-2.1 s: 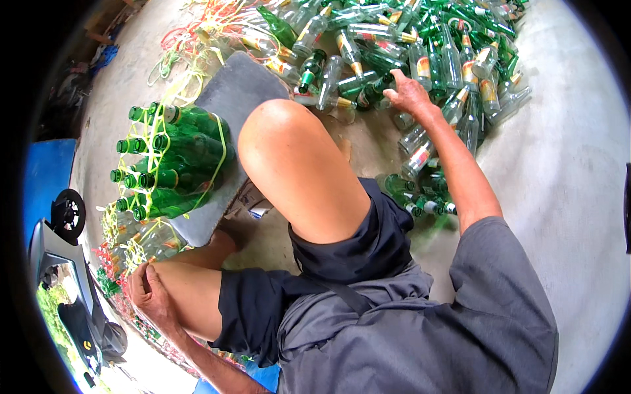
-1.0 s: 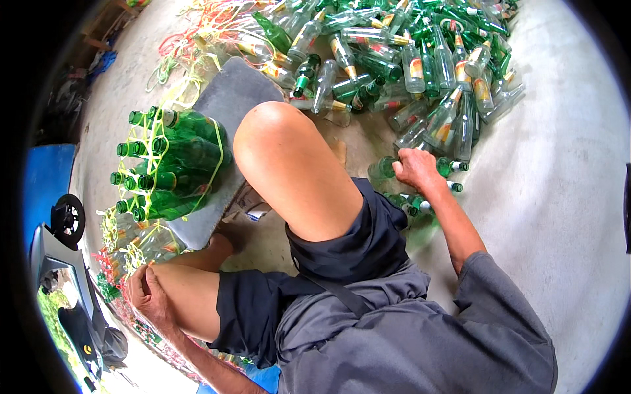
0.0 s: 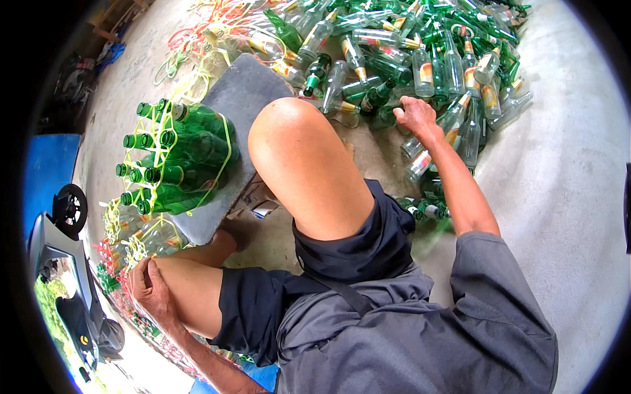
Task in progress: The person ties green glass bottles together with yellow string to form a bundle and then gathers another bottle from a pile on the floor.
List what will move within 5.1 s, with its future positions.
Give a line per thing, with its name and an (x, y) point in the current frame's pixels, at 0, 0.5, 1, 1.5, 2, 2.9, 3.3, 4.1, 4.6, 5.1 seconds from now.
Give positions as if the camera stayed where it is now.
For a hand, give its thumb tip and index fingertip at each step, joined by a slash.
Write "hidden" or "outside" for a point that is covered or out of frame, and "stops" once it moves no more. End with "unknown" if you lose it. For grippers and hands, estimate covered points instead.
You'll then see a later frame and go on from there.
green glass bottle: (406, 206) (406, 206) (395, 189) (385, 173) (365, 126) (366, 115) stops
green glass bottle: (424, 209) (424, 209) (424, 209) (424, 209) (424, 209) (424, 209) (424, 209) (413, 196) (401, 144) (405, 131)
right hand: (398, 111)/(405, 109) (409, 127)/(420, 123) (410, 220)/(411, 212) (401, 178)/(404, 177) (379, 127)/(383, 126) (373, 111)/(382, 101) (403, 153)/(410, 148) (428, 196)/(429, 193) (417, 146)/(421, 146) (419, 127)/(423, 125)

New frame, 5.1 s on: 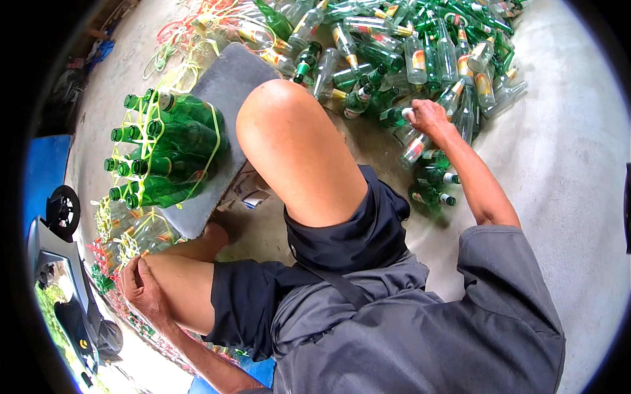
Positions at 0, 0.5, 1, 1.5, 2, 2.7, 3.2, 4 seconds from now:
green glass bottle: (396, 116) (399, 117) (407, 106) stops
green glass bottle: (430, 196) (430, 196) (422, 200) (426, 197) (418, 194) (375, 130) stops
right hand: (410, 113)/(415, 111) (413, 110)/(422, 103) (440, 198)/(438, 196) (442, 204)/(442, 203) (435, 198)/(435, 196) (392, 132)/(398, 131) (385, 120)/(391, 117) (392, 119)/(398, 110)

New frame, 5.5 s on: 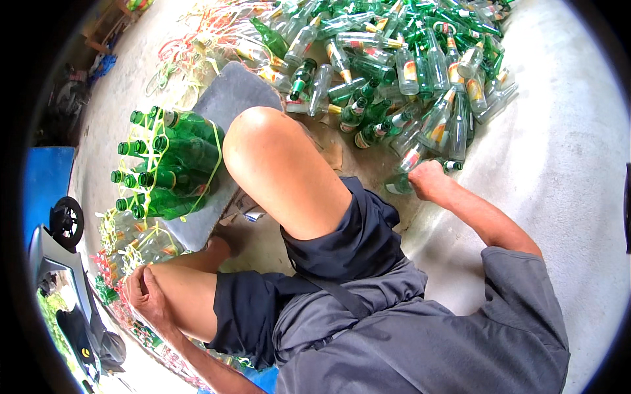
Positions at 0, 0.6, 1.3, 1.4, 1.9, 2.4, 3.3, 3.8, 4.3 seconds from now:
green glass bottle: (400, 184) (339, 134) (325, 118) (326, 118) (328, 112) stops
green glass bottle: (445, 165) (445, 165) (445, 165) (445, 165) (445, 165) (445, 165) (431, 187) (376, 167) (334, 137)
right hand: (422, 186)/(420, 183) (358, 135)/(355, 133) (338, 113)/(334, 111) (339, 112)/(336, 109) (342, 108)/(336, 98) (434, 130)/(439, 130) (448, 180)/(451, 175) (396, 168)/(401, 167) (353, 139)/(357, 137)

